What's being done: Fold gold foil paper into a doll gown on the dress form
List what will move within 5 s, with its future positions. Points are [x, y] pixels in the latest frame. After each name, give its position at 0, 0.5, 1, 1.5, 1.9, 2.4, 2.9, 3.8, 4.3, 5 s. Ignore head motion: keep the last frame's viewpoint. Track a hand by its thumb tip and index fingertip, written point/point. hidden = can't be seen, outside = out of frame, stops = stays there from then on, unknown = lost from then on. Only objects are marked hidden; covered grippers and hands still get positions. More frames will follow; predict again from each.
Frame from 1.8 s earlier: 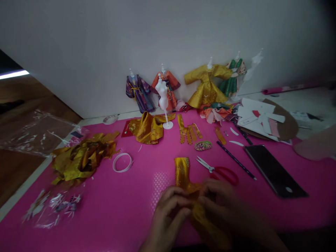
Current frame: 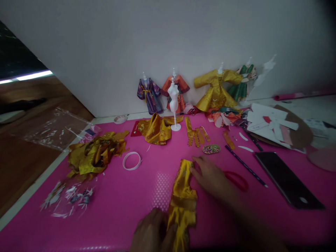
left hand: [173, 223]/[168, 232] [161, 203]/[161, 203] [175, 212]/[179, 194] [177, 225]/[181, 198] [175, 230]/[180, 199] [177, 190]/[181, 192] [182, 189]/[182, 192] [185, 188]/[186, 191] [184, 186]/[183, 191] [179, 217]/[183, 203]
right hand: [193, 168]/[190, 161] [213, 184]/[218, 190] [195, 207]/[182, 194] [187, 216]/[179, 195] [187, 218]/[179, 197] [192, 208]/[191, 212] [197, 204]/[197, 211] [200, 198]/[203, 204] [200, 201]/[202, 210] [194, 211]/[186, 214]

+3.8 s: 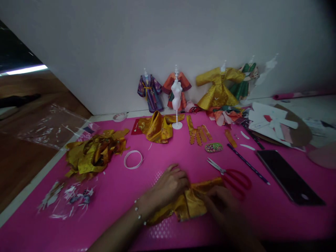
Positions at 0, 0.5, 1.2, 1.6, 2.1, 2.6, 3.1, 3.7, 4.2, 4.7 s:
gold doll top with sleeves: [189, 202] [188, 201] [187, 200] [186, 200] [190, 196] [190, 196] [183, 199] [181, 202] [181, 204] [176, 205]
left hand: [189, 187]/[189, 189] [187, 184]/[186, 190] [184, 215]/[187, 201] [182, 226]/[189, 207] [188, 229]/[192, 196] [185, 224]/[191, 201] outside/[188, 215] outside/[185, 218] [165, 238]/[164, 207] [138, 225]/[143, 211]
right hand: [204, 196]/[208, 202] [205, 200]/[207, 208] [199, 210]/[191, 213] [199, 217]/[188, 214] [199, 225]/[188, 213] [198, 230]/[188, 215] [199, 212]/[182, 202] [194, 209]/[176, 202] [193, 210]/[176, 202] [198, 231]/[172, 221]

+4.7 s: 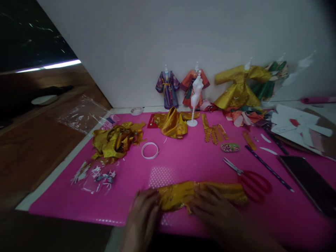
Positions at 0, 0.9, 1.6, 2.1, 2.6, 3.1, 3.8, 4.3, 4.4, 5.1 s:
gold doll top with sleeves: [191, 195] [192, 201] [186, 205] [196, 182] [196, 175] [193, 177] [193, 179] [194, 180] [194, 179] [194, 182]
left hand: [156, 206]/[160, 196] [175, 213]/[173, 218] [167, 180]/[163, 182] [186, 160]/[185, 154] [190, 167]/[193, 163] [186, 168]/[188, 170] [188, 168]/[190, 170] [186, 173]/[191, 169] [186, 172]/[192, 169] [192, 169]/[191, 173]
right hand: [212, 222]/[187, 209] [178, 201]/[165, 196] [179, 171]/[174, 170] [198, 159]/[200, 157] [200, 164]/[200, 165] [199, 167]/[196, 164] [199, 167]/[195, 168] unknown

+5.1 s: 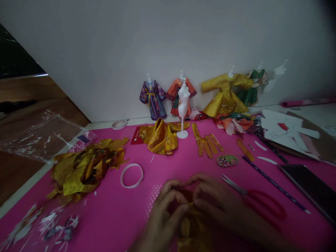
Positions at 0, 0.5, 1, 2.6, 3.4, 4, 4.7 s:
gold doll top with sleeves: [192, 228] [194, 230] [194, 229] [192, 220] [193, 223] [191, 228] [196, 230]
left hand: [187, 204]/[186, 211] [192, 211]/[189, 204] [180, 205]/[185, 207] [171, 213]/[174, 213] [182, 214]/[187, 213] [177, 191]/[176, 194] [189, 198]/[182, 179]
right hand: [196, 200]/[196, 206] [196, 199]/[199, 207] [198, 200]/[200, 206] [200, 222]/[195, 216] unknown

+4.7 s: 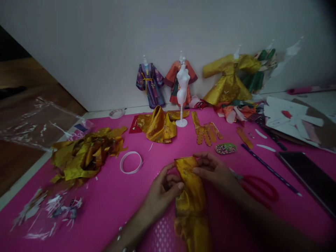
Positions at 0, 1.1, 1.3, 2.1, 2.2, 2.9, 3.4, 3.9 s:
gold doll top with sleeves: [191, 210] [193, 202] [194, 199] [186, 199] stops
left hand: [185, 182]/[179, 166] [180, 190]/[180, 190] [182, 198]/[185, 195] [173, 182]/[176, 184] [173, 182]/[175, 183] [181, 184]/[180, 182] [180, 182]/[180, 184] [178, 181]/[179, 185]
right hand: [192, 168]/[193, 158] [195, 160]/[195, 153] [195, 161]/[195, 151] [191, 185]/[190, 182] [188, 187]/[189, 183] [188, 182]/[190, 186] stops

